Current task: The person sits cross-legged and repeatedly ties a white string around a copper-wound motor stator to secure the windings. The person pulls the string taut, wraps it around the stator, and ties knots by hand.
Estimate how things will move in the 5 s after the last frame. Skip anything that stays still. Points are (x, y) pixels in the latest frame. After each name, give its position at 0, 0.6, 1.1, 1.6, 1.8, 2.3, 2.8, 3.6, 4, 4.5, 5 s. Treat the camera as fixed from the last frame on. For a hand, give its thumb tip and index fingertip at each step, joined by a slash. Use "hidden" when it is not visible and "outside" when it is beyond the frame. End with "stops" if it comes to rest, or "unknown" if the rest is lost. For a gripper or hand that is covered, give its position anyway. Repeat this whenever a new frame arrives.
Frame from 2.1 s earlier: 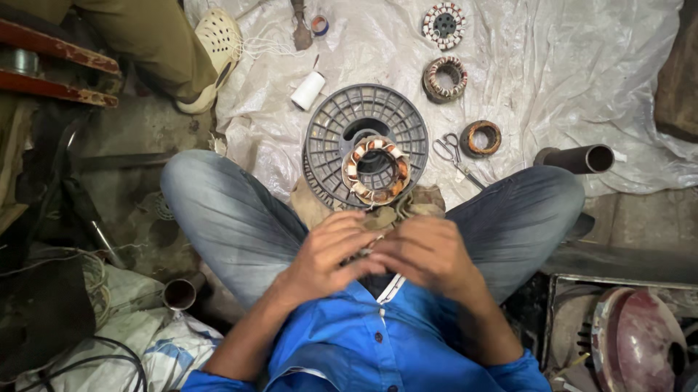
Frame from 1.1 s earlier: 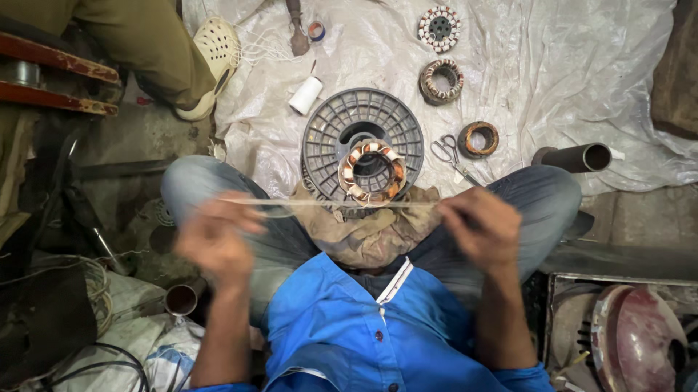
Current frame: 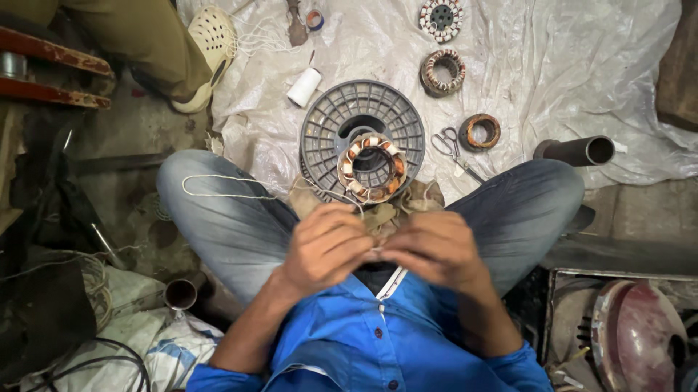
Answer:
length of white string: (316, 193) (311, 186) (313, 194) (314, 217) (306, 212) (365, 227) (355, 231) (387, 262) (282, 195) (274, 192) (264, 193)
left hand: (376, 260)/(373, 233) (371, 249)/(367, 224) (227, 195)/(179, 180) (174, 235)/(188, 231) (247, 225)/(244, 223) (336, 234)/(342, 228) (395, 319)/(393, 296) (382, 256)/(381, 234) (372, 228)/(366, 219) (365, 211)/(360, 205) (373, 208)/(366, 190)
right hand: (384, 253)/(393, 240) (390, 246)/(395, 235) (432, 211)/(438, 203) (445, 204)/(452, 197) (426, 221)/(432, 213) (416, 222)/(417, 211) (450, 184)/(454, 179) (414, 233)/(421, 227) (436, 202)/(436, 192) (395, 223)/(401, 213) (419, 197)/(416, 190)

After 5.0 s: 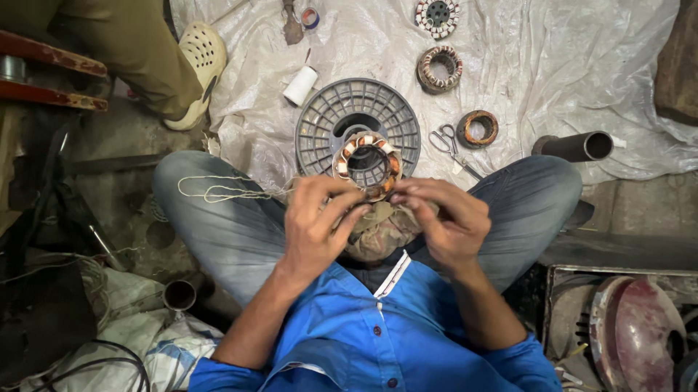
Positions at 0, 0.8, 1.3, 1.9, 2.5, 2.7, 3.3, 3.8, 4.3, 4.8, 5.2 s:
length of white string: (256, 194) (250, 190) (250, 191) (250, 191) (248, 193) (247, 193) (375, 236) (360, 221) (368, 211) (361, 205) (365, 210)
left hand: (367, 208)/(359, 190) (358, 212)/(357, 189) (356, 211)/(359, 192) (358, 211)/(358, 191) (365, 208)/(355, 181) (365, 214)/(366, 205) (386, 284)/(388, 269) (372, 252)/(386, 249) (368, 236)/(379, 235) (358, 231)/(369, 230) (367, 233)/(378, 233)
right hand: (413, 196)/(409, 189) (415, 196)/(413, 187) (419, 198)/(421, 188) (413, 188)/(415, 180) (379, 194)/(380, 181) (380, 197)/(380, 182) (385, 280)/(383, 271) (479, 205)/(473, 206) (395, 209)/(407, 182) (529, 164)/(530, 165) (396, 217)/(404, 195)

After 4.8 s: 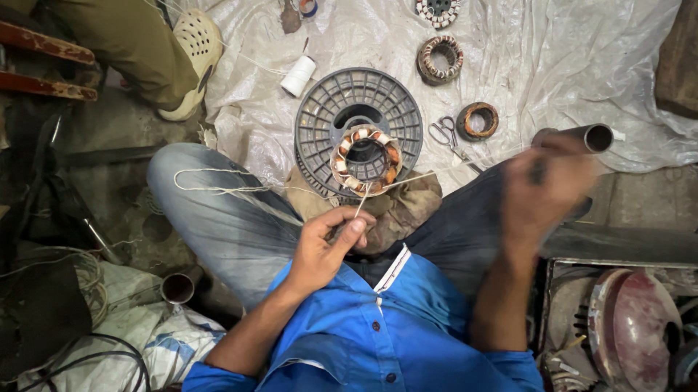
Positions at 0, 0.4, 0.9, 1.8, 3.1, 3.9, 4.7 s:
length of white string: (362, 199) (366, 205) (364, 198) (365, 202) (375, 193) (394, 186) (363, 197)
right hand: (532, 159)/(533, 160) (398, 211)/(406, 190) (494, 165)/(508, 164) (428, 189)/(434, 185) (440, 197)/(449, 194) (520, 166)/(526, 171) (369, 225)/(371, 210)

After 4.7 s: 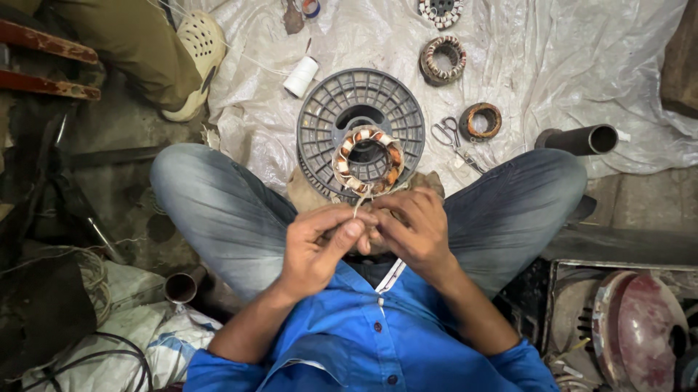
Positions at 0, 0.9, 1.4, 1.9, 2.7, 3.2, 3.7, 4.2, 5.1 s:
length of white string: (363, 198) (372, 153) (370, 151) (366, 150) (369, 146) (371, 154) (374, 158) (474, 229) (487, 209)
left hand: (356, 226)/(372, 221) (366, 198)/(358, 178) (366, 197)/(357, 177) (367, 197)/(357, 177) (373, 201)/(367, 178) stops
right hand: (370, 226)/(372, 211) (370, 186)/(373, 178) (367, 183)/(377, 176) (363, 178)/(373, 170) (369, 164)/(377, 159) (383, 203)/(389, 199) (387, 205)/(407, 184) (568, 281)/(550, 258) (381, 221)/(381, 213)

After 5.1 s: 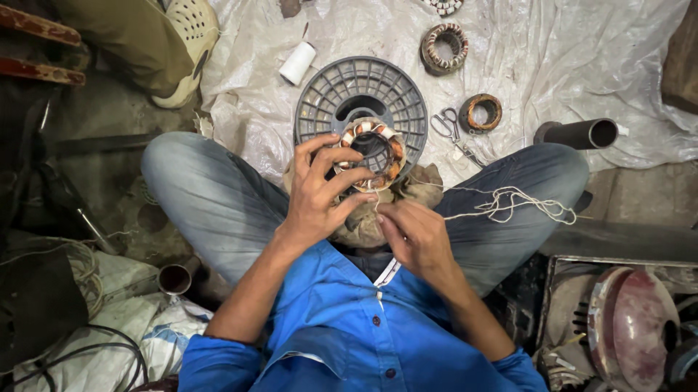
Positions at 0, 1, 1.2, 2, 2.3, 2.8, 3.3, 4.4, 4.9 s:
length of white string: (491, 207) (484, 206) (486, 210) (492, 205) (380, 220) (363, 270) (320, 193) (292, 202) (245, 188)
left hand: (371, 198)/(368, 175) (363, 192)/(363, 172) (365, 191)/(365, 173) (377, 264)/(375, 224) (320, 241)/(325, 239) (362, 278)/(360, 246) (152, 169)/(105, 162) (322, 242)/(328, 243) (366, 282)/(359, 246)
right hand: (382, 217)/(382, 209) (356, 230)/(355, 222) (356, 237)/(357, 229) (398, 247)/(402, 240) (438, 215)/(440, 211) (381, 277)/(382, 267) (470, 200)/(474, 192) (389, 239)/(393, 227) (382, 258)/(383, 243)

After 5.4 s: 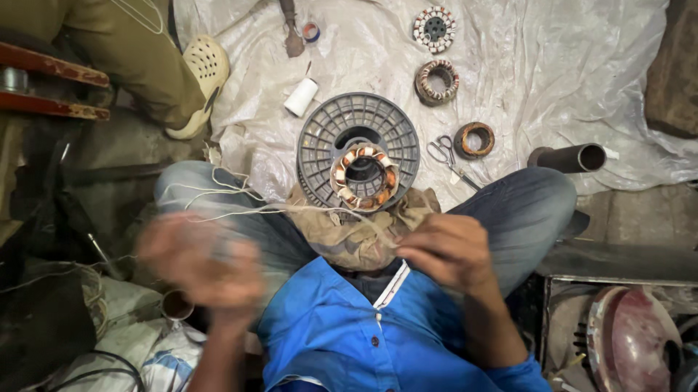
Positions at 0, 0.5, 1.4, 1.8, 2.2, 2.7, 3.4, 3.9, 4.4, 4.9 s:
length of white string: (289, 208) (296, 218) (338, 220) (342, 220) (267, 206) (255, 203) (227, 197) stops
left hand: (241, 234)/(223, 218) (176, 223)/(204, 240) (322, 243)/(318, 233) (322, 242)/(315, 215) (366, 248)/(358, 243) (363, 235)/(353, 233) (360, 218)/(356, 187) (355, 223)/(352, 200) (355, 222)/(352, 198) (359, 218)/(351, 187)
right hand: (400, 254)/(407, 242) (442, 228)/(447, 223) (407, 245)/(406, 237) (412, 246)/(412, 237) (411, 239)/(405, 224) (390, 244)/(392, 233) (402, 204)/(407, 200) (394, 211)/(402, 209) (386, 208)/(389, 200) (370, 202)/(368, 192)

